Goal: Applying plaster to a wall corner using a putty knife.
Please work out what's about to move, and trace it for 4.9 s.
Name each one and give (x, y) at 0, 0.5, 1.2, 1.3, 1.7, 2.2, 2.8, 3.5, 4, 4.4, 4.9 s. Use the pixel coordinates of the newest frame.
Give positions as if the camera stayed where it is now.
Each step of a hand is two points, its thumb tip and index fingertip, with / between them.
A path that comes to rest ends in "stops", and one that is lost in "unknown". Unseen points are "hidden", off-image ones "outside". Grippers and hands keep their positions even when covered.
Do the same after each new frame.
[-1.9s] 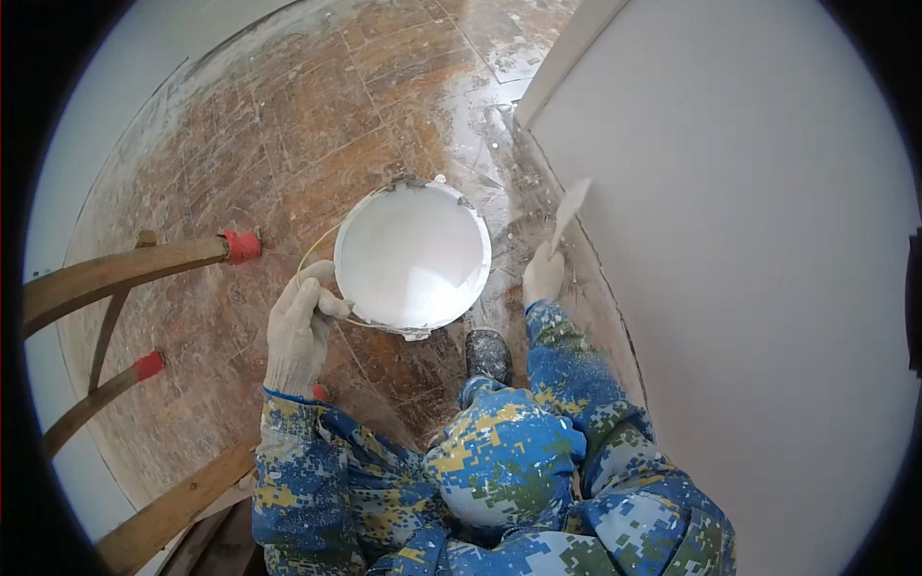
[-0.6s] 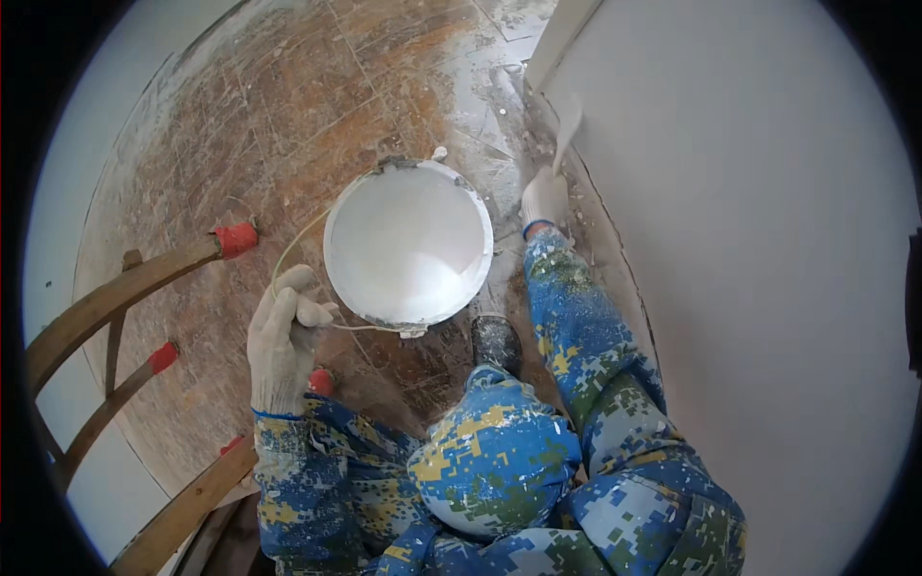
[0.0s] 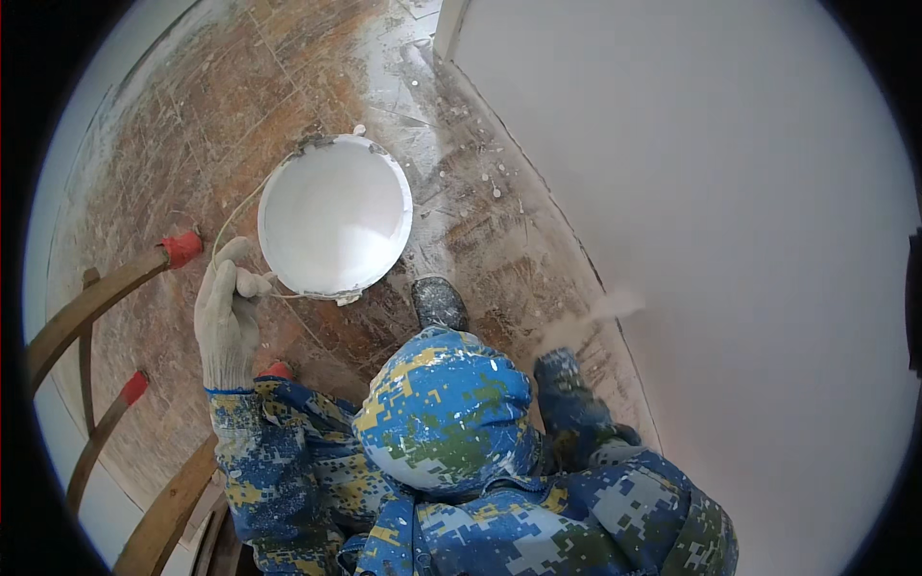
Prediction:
white paint bucket: (334, 217) (342, 192) (334, 206) (339, 206) (351, 201) (353, 217) (271, 253) (246, 262) (226, 278) (232, 185) hidden
wide flat paint brush: (605, 310) (496, 89) (632, 317) (634, 322) (523, 93) (636, 304) (485, 170) (558, 296) (425, 126) (512, 53) (651, 364)
left hand: (239, 248)/(258, 226) (231, 231)/(248, 214) (228, 244)/(245, 226) (233, 241)/(249, 223) (244, 235)/(260, 221) (236, 256)/(254, 236) (205, 275)/(224, 257) (201, 280)/(221, 261) (205, 282)/(227, 261) (206, 202)/(233, 183) unknown
right hand: (558, 323)/(567, 318) (444, 125)/(449, 135) (597, 328)/(588, 316) (596, 323)/(587, 313) (482, 121)/(475, 128) (584, 336)/(594, 320) (477, 219)/(488, 209) (527, 304)/(533, 298) (426, 161)/(424, 181) (492, 102)/(495, 102) (651, 475)/(668, 452)

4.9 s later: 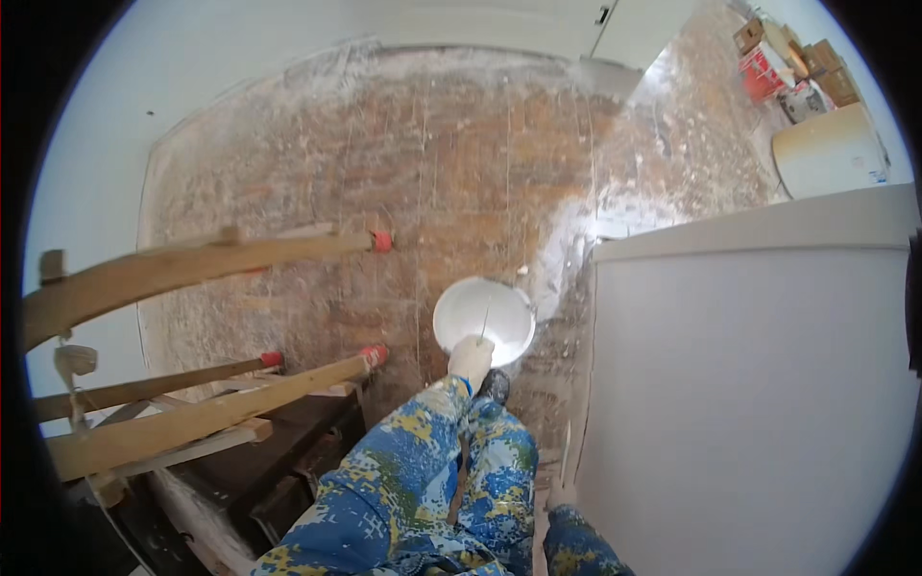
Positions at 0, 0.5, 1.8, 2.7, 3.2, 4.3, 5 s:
white paint bucket: (484, 321) (382, 554) hidden hidden hidden hidden hidden
wide flat paint brush: (566, 449) (602, 518) hidden hidden hidden hidden hidden
left hand: (489, 343)/(489, 352) (397, 569)/(417, 553) unknown
right hand: (547, 481)/(556, 482) (581, 571)/(586, 562) unknown

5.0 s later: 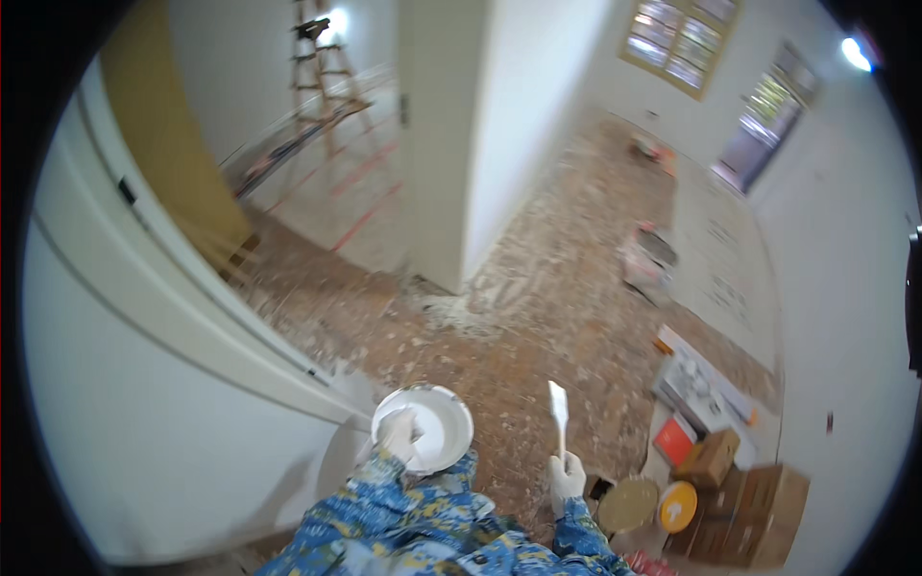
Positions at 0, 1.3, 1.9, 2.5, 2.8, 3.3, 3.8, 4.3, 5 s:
white paint bucket: (424, 428) (282, 181) (257, 153) (245, 133) (227, 147) (224, 161) (232, 136) (240, 125) (258, 127)
wide flat paint brush: (559, 413) (317, 154) (267, 139) (246, 126) (225, 138) (218, 152) (218, 144) (227, 132) (242, 127)
white door with black handle: (122, 166) (122, 166) (122, 166) (122, 166) (122, 166) (177, 173) (195, 182) (213, 143) (220, 127)
left hand: (418, 417)/(415, 421) (291, 174)/(292, 178) (264, 141)/(267, 148) (248, 123)/(251, 126) (228, 140)/(232, 143) (170, 176)/(164, 182) (172, 181)/(171, 191) (206, 142)/(204, 149) (235, 122)/(230, 126)
right hand: (555, 459)/(557, 455) (317, 165)/(320, 168) (270, 146)/(269, 149) (253, 130)/(254, 131) (234, 138)/(235, 138) (231, 152)/(231, 154) (229, 136)/(232, 139) (238, 125)/(241, 129) (256, 124)/(256, 125)

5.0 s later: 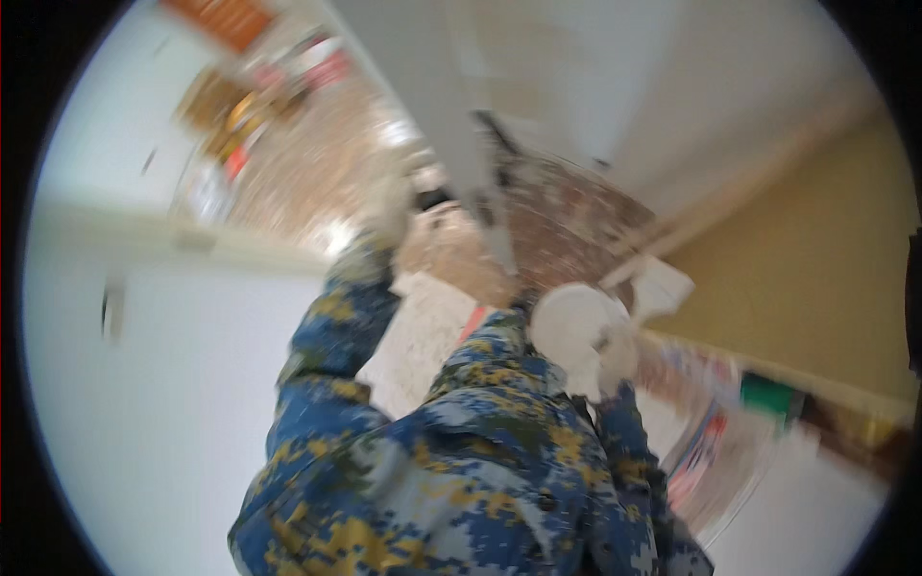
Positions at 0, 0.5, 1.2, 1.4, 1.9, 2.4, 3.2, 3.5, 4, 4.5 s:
white paint bucket: (579, 330) (561, 336) (618, 285) (621, 272) (612, 167) (632, 150) (585, 128) (585, 150) (584, 161) (568, 158)
wide flat paint brush: (654, 295) (661, 326) (690, 271) (680, 262) (641, 159) (638, 129) (598, 113) (602, 131) (612, 147) (579, 154)
white door with black handle: (432, 130) (566, 88) (362, 158) (345, 142) (407, 128) stops
left hand: (411, 188)/(424, 172) (440, 245)/(426, 221) (472, 270)/(462, 247) (427, 279)/(426, 259) (454, 244)/(441, 235) (611, 274)/(597, 280) (604, 196)/(600, 197) (581, 142)/(576, 143) (577, 146)/(579, 150) (561, 144)/(563, 147)
right hand: (608, 336)/(604, 335) (622, 347)/(618, 353) (652, 296)/(643, 297) (645, 286)/(638, 290) (622, 180)/(615, 185) (629, 151)/(623, 155) (591, 132)/(587, 134) (592, 150)/(587, 148) (617, 163)/(618, 163) (593, 157)/(594, 155)

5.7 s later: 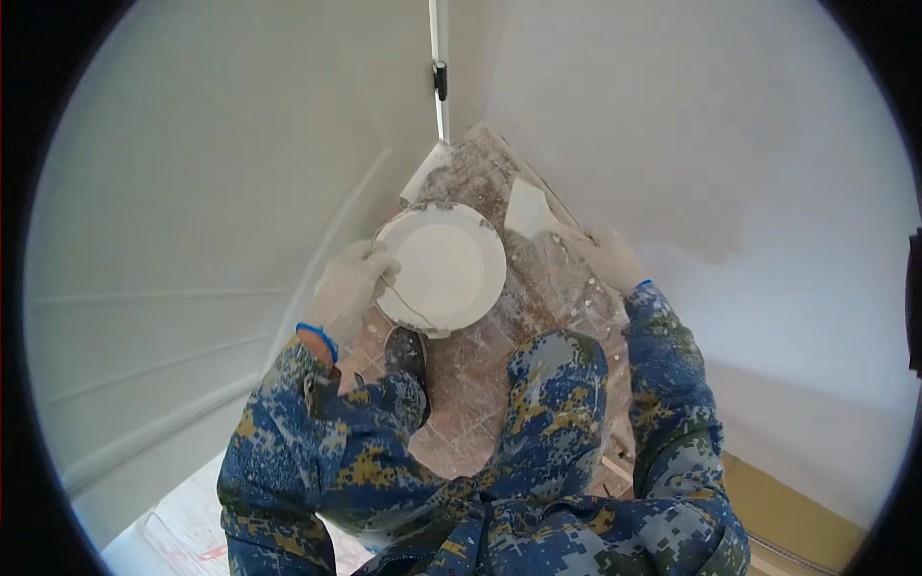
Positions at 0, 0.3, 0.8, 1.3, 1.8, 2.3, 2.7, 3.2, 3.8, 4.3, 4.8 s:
white paint bucket: (439, 268) (447, 233) (444, 211) (455, 207) (455, 202) (452, 196) stops
wide flat paint brush: (536, 215) (509, 121) (489, 121) (502, 113) (506, 128) (487, 124) (495, 118) (505, 83) (508, 106) (497, 106) (497, 120)
left hand: (386, 259)/(389, 265) (398, 243)/(398, 243) (398, 235)/(396, 235) (406, 230)/(404, 231) (403, 223)/(405, 226) (408, 214)/(407, 222) (405, 222)/(407, 223) (407, 223)/(409, 226) (412, 223)/(412, 226) (410, 220)/(409, 225) (409, 214)/(407, 222)
right hand: (570, 241)/(579, 237) (520, 159)/(528, 151) (505, 153)/(511, 139) (508, 144)/(514, 134) (518, 163)/(523, 152) (505, 156)/(507, 145) (511, 150)/(512, 142) (523, 127)/(520, 122) (525, 149)/(530, 143) (523, 138)/(525, 132) (518, 151)/(521, 143)

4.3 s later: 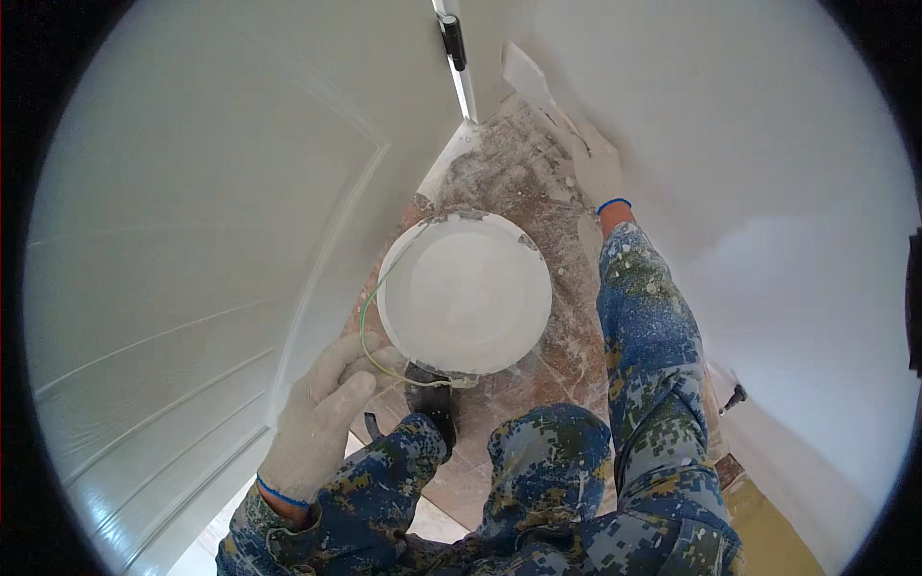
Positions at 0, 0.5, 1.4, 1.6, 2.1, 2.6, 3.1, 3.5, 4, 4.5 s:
white paint bucket: (464, 294) (461, 285) (441, 293) (433, 291) (420, 325) (416, 339) (402, 376) (359, 417) (355, 377) (339, 485)
wide flat paint brush: (532, 86) (533, 106) (532, 116) (518, 112) (546, 85) (527, 99) (555, 94) (520, 163) (507, 86) (641, 166)
left hand: (366, 372)/(380, 345) (363, 360)/(377, 338) (350, 369)/(367, 343) (345, 370)/(363, 344) (357, 399)/(375, 368) (352, 414)/(370, 378) (349, 440)/(369, 399) (326, 448)/(345, 411) (321, 441)/(340, 399) (308, 494)/(320, 442)
right hand: (575, 137)/(577, 126) (567, 152)/(571, 139) (564, 168)/(569, 154) (555, 159)/(563, 146) (556, 132)/(567, 112) (563, 161)/(567, 145) (584, 178)/(592, 156) (552, 202)/(564, 189) (533, 116)/(542, 108) (650, 324)/(640, 306)

